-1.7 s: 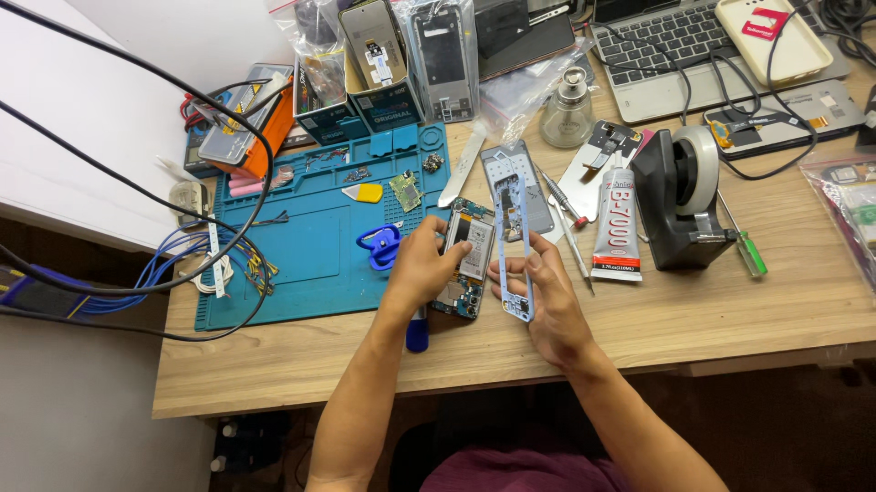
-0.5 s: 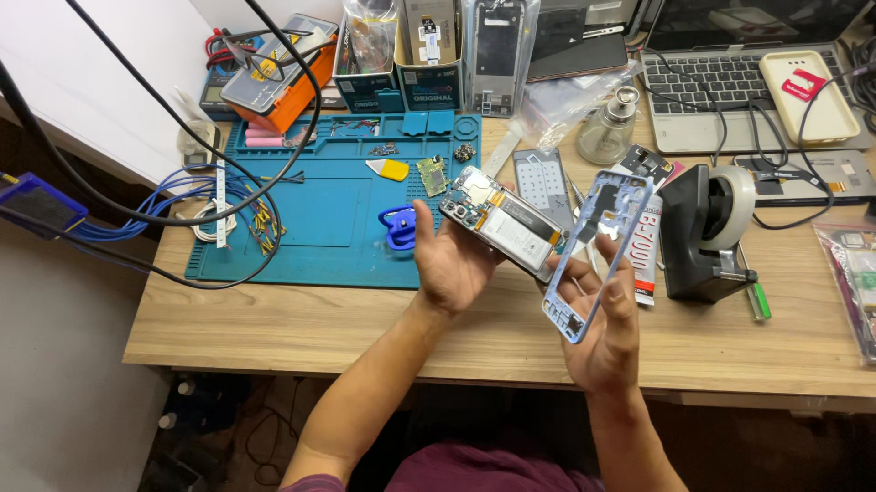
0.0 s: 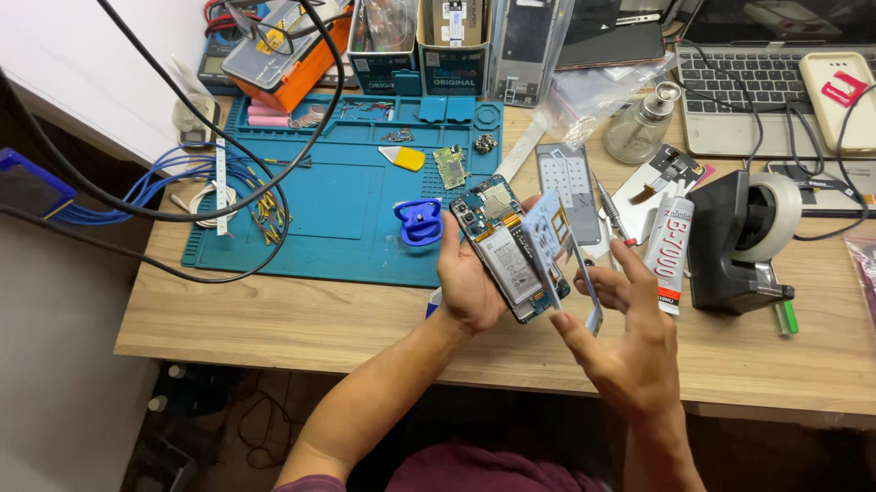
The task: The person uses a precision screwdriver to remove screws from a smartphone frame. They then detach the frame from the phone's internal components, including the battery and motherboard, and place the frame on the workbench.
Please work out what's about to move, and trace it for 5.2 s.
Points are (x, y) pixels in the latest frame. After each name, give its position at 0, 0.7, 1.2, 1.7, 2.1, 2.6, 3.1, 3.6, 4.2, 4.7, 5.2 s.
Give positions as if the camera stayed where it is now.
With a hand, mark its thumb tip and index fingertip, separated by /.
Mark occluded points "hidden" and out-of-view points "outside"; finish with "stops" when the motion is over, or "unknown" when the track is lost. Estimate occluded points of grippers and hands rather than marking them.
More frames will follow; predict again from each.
opened smartphone body with battery and motherboard: (508, 250) (506, 252) (506, 252) (506, 255) (508, 256) (511, 259) (510, 258) (513, 260) (483, 239) (482, 239) (475, 236)
light blue smartphone frame: (563, 262) (504, 243) (505, 246) (505, 248) (507, 251) (510, 256) (510, 255) (513, 257) (483, 236) (482, 237) (475, 233)
left hand: (445, 219)/(537, 206) (450, 225)/(536, 208) (449, 225)/(534, 208) (447, 224)/(534, 207) (446, 224)/(535, 209) (454, 224)/(534, 213) (456, 226)/(537, 216) (471, 225)/(540, 217) (426, 210)/(476, 186) (423, 211)/(474, 188) (415, 214)/(467, 185)
right hand: (556, 325)/(615, 251) (488, 284)/(554, 218) (488, 288)/(549, 219) (488, 293)/(550, 223) (490, 296)/(550, 223) (508, 287)/(528, 255) (498, 309)/(534, 249) (501, 314)/(540, 251) (557, 281)/(550, 274) (555, 284)/(548, 276) (503, 311)/(512, 298)

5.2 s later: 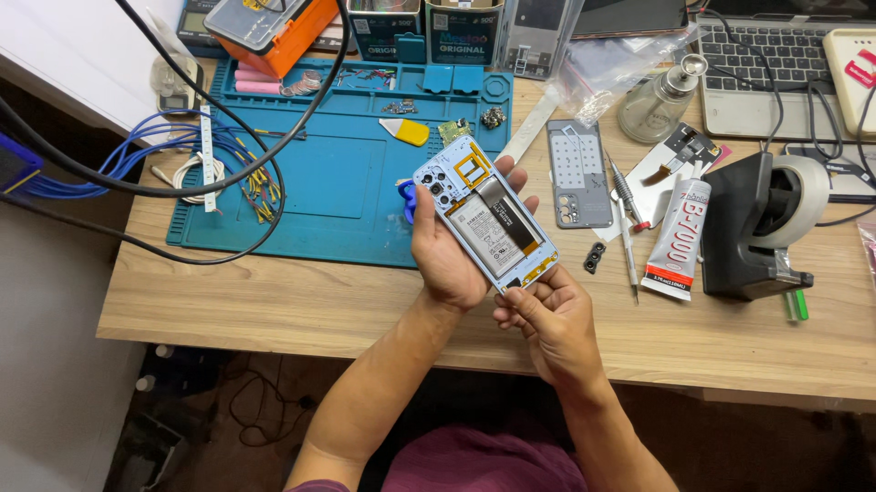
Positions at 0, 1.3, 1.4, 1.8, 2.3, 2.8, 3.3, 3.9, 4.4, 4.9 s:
opened smartphone body with battery and motherboard: (486, 217) (536, 259) (543, 266) (548, 277) (548, 269) (549, 263) (548, 263) (548, 274) (553, 271) (542, 273)
light blue smartphone frame: (486, 215) (536, 257) (543, 264) (548, 276) (548, 268) (549, 262) (548, 261) (548, 273) (553, 270) (542, 271)
left hand: (423, 193)/(478, 162) (500, 207)/(569, 211) (512, 213)/(579, 218) (520, 210)/(587, 234) (519, 213)/(578, 223) (526, 211)/(585, 221) (521, 210)/(586, 222) (521, 217)/(582, 227) (538, 219)/(568, 217) (530, 200)/(537, 241)
right hand: (513, 297)/(522, 284) (618, 218)/(622, 193) (593, 206)/(595, 177) (570, 212)/(564, 199) (553, 239)/(544, 237) (558, 240)/(544, 230) (564, 249)/(544, 248) (585, 224)/(585, 197) (600, 215)/(595, 229) (583, 228)/(576, 236)

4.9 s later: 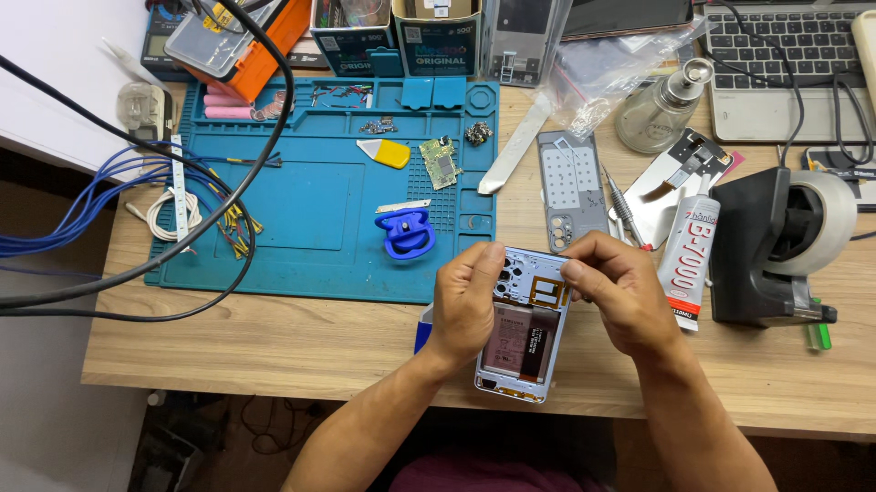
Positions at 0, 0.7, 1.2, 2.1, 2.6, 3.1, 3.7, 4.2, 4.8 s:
opened smartphone body with battery and motherboard: (523, 325) (527, 313) (469, 267) (459, 271) (471, 270) (472, 270) (473, 265) (479, 268) (470, 272)
light blue smartphone frame: (523, 324) (528, 311) (477, 260) (492, 250) (478, 264) (474, 267) (474, 263) (480, 266) (472, 269)
left hand: (505, 250)/(513, 297) (493, 248)/(541, 220) (413, 256)/(430, 202) (397, 245)/(414, 198) (401, 249)/(426, 198) (407, 242)/(428, 196) (401, 235)/(423, 189) (402, 218)/(425, 191) (370, 231)/(431, 199)
right hand: (569, 271)/(563, 276) (554, 247)/(577, 232) (491, 338)/(494, 260) (503, 323)/(527, 234) (483, 340)/(508, 240) (471, 344)/(493, 246) (537, 280)/(523, 273) (541, 277)/(521, 277) (487, 332)/(518, 249)

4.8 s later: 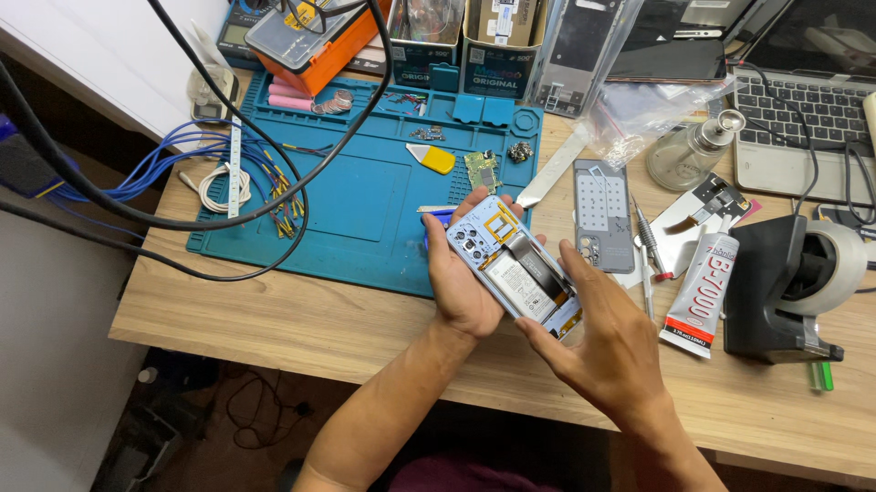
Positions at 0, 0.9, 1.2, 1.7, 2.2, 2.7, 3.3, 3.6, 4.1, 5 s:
opened smartphone body with battery and motherboard: (513, 272) (515, 282) (504, 280) (509, 274) (667, 195) (569, 221) (541, 232) (552, 217) (498, 207) (540, 258)
light blue smartphone frame: (516, 269) (605, 266) (604, 290) (557, 304) (558, 319) (558, 319) (558, 319) (558, 319) (545, 312) (622, 283)
left hand: (425, 222)/(485, 200) (438, 223)/(489, 204) (424, 218)/(479, 199) (433, 212)/(483, 194) (669, 162)/(640, 160) (546, 123)/(578, 145) (515, 158)/(538, 145) (562, 211)/(578, 190) (504, 204)/(517, 178) (581, 239)/(586, 235)
right hand: (525, 329)/(566, 253) (623, 328)/(650, 270) (586, 336)/(641, 287) (525, 369)/(576, 319) (648, 189)/(608, 170) (673, 199)/(624, 182) (571, 272)/(561, 254) (586, 255)/(575, 245) (531, 347)/(572, 290) (689, 316)/(605, 284)

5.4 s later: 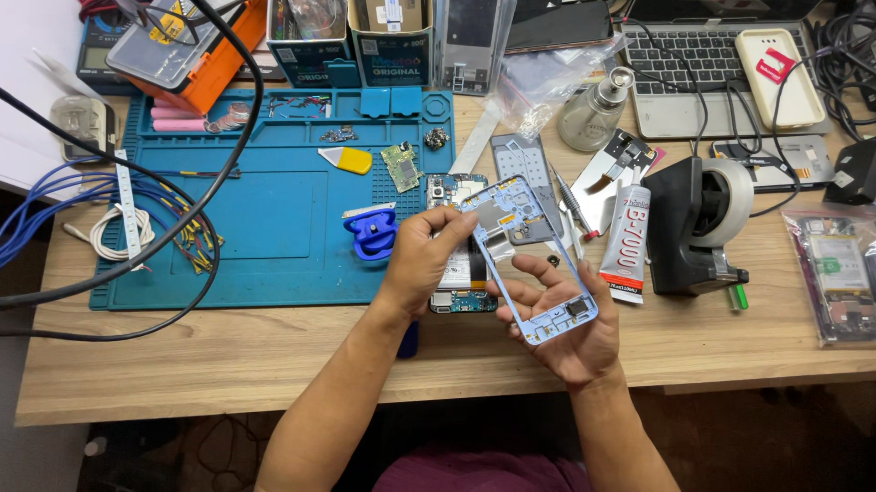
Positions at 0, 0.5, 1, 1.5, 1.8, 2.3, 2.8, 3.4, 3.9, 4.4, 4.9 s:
opened smartphone body with battery and motherboard: (461, 246) (461, 246) (461, 246) (461, 246) (457, 232) (467, 235) (471, 240) (475, 238) (475, 247) (488, 259) (494, 264)
light blue smartphone frame: (528, 260) (512, 235) (513, 233) (519, 245) (535, 219) (469, 230) (473, 233) (477, 231) (572, 197) (563, 207) (563, 206)
left hand: (482, 223)/(479, 240) (470, 208)/(467, 231) (474, 208)/(470, 235) (466, 212)/(473, 211) (392, 205)/(460, 178) (407, 214)/(459, 185) (406, 214)/(454, 183) (418, 213)/(477, 190) (468, 229)/(473, 203) (483, 243)/(490, 216) (495, 247)/(503, 219)
right hand: (591, 270)/(517, 266) (606, 271)/(533, 271) (608, 273)/(529, 277) (600, 312)/(531, 278) (544, 313)/(576, 245) (481, 303)/(523, 242) (481, 307)/(523, 245) (477, 308)/(517, 245) (558, 283)/(623, 229) (555, 289)/(613, 237) (555, 290)/(612, 237)

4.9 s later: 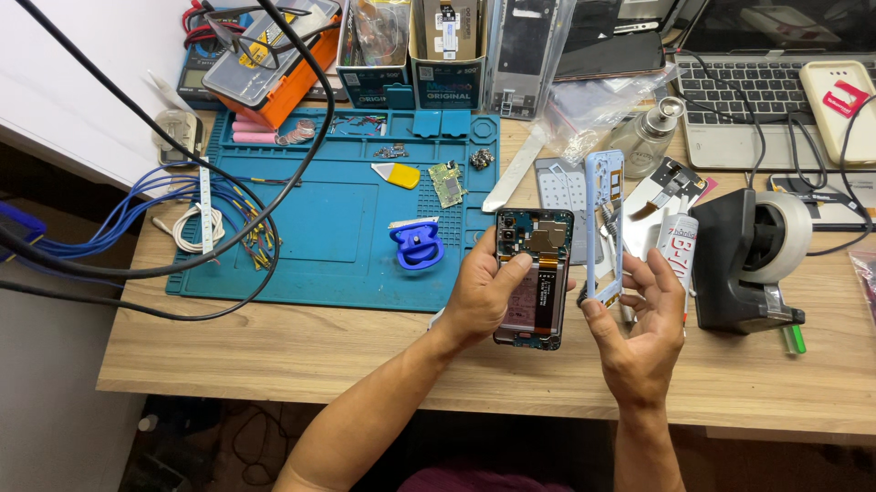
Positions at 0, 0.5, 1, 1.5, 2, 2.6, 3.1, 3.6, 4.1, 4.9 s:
opened smartphone body with battery and motherboard: (532, 279) (538, 288) (537, 290) (539, 294) (533, 294) (533, 301) (530, 302) (528, 291) (525, 272) (527, 271)
light blue smartphone frame: (605, 228) (604, 228) (604, 229) (611, 230) (608, 231) (610, 233) (610, 233) (613, 235) (532, 265) (527, 268)
left hand: (534, 263)/(544, 237) (531, 274)/(548, 248) (530, 265)/(548, 247) (535, 265)/(549, 255) (524, 261)/(544, 255) (533, 278)/(547, 264) (530, 279)/(547, 265) (520, 271)/(545, 254) (462, 231)/(522, 211) (485, 235)/(522, 219)
right hand: (592, 310)/(654, 262) (592, 310)/(653, 261) (593, 311)/(653, 263) (597, 316)/(659, 266) (596, 317)/(658, 268) (599, 319)/(661, 269) (598, 321)/(661, 270) (600, 324)/(663, 273) (527, 333)/(583, 281) (518, 339)/(568, 288)

